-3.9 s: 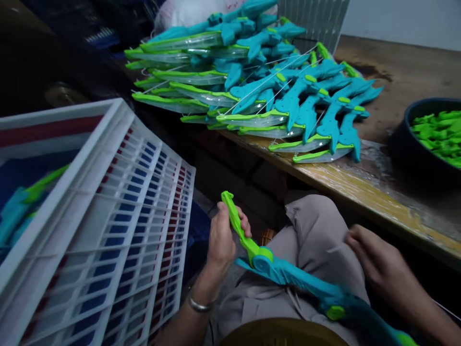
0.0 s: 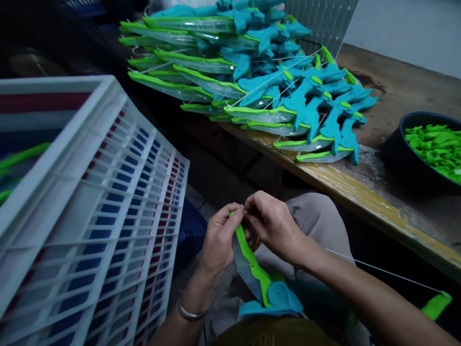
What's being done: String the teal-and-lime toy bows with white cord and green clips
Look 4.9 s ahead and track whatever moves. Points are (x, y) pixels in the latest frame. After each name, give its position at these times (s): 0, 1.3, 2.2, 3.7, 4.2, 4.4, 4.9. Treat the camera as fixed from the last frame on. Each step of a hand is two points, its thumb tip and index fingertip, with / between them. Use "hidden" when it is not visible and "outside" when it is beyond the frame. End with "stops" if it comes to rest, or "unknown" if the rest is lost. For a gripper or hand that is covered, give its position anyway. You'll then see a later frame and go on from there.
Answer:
teal-and-lime toy bow: (331, 306) (300, 296) (295, 295) (303, 241) (302, 242) (307, 236) (332, 203)
white cord: (375, 268) (365, 260) (354, 253) (285, 207) (289, 208) (295, 207) (288, 223)
left hand: (247, 208)/(245, 214) (250, 210)/(250, 220) (252, 208)/(247, 223) (198, 194)/(205, 190) (200, 191)/(204, 190) (192, 182)/(206, 177) (294, 237)/(291, 226)
right hand: (249, 213)/(248, 215) (254, 211)/(255, 217) (259, 212)/(259, 222) unknown

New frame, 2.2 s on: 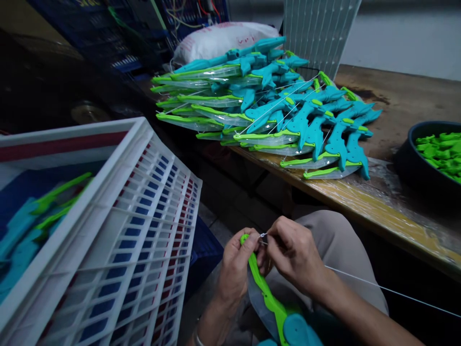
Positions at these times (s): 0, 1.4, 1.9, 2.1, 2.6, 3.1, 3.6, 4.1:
teal-and-lime toy bow: (313, 334) (319, 265) (318, 267) (322, 260) (343, 225) (314, 218) (290, 291) (282, 301)
white cord: (375, 284) (296, 226) (300, 228) (306, 228) (298, 249) (300, 236) (246, 204) (258, 203)
left hand: (262, 232)/(258, 247) (211, 216)/(217, 212) (212, 213)/(215, 212) (205, 204)/(218, 199) (305, 266)/(303, 252) (295, 246)/(282, 215) (260, 281)/(274, 248) (258, 279)/(272, 251)

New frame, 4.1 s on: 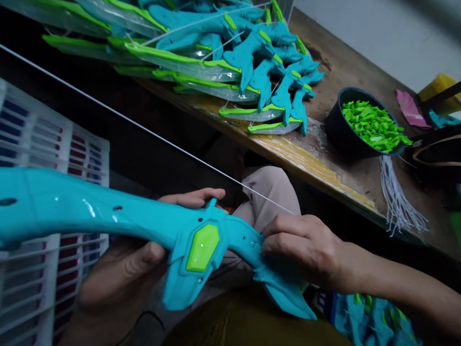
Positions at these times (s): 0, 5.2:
right hand: (277, 254)/(265, 259) (360, 112)/(359, 112)

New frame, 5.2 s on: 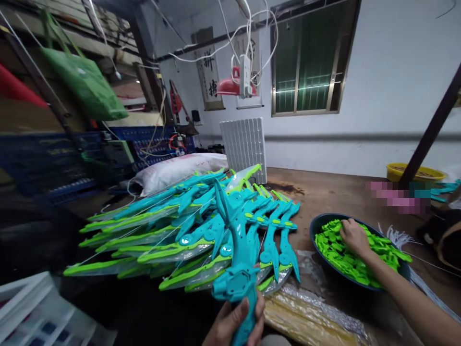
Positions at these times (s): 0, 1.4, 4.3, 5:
teal-and-lime toy bow: hidden outside (184, 329) outside
right hand: (341, 227)/(341, 226) outside unknown

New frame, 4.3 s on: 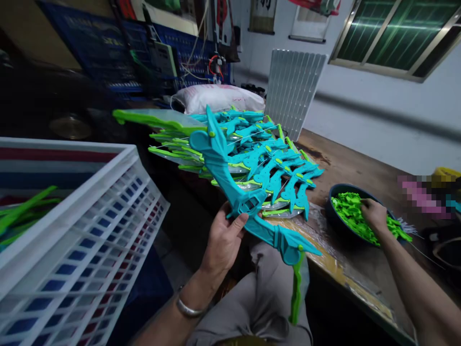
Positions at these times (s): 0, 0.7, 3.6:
teal-and-lime toy bow: (243, 203) (278, 234) (251, 275)
small green clip: hidden (286, 241) (251, 282)
left hand: (250, 209)/(241, 199) (280, 243)/(277, 229) (249, 258)/(254, 253)

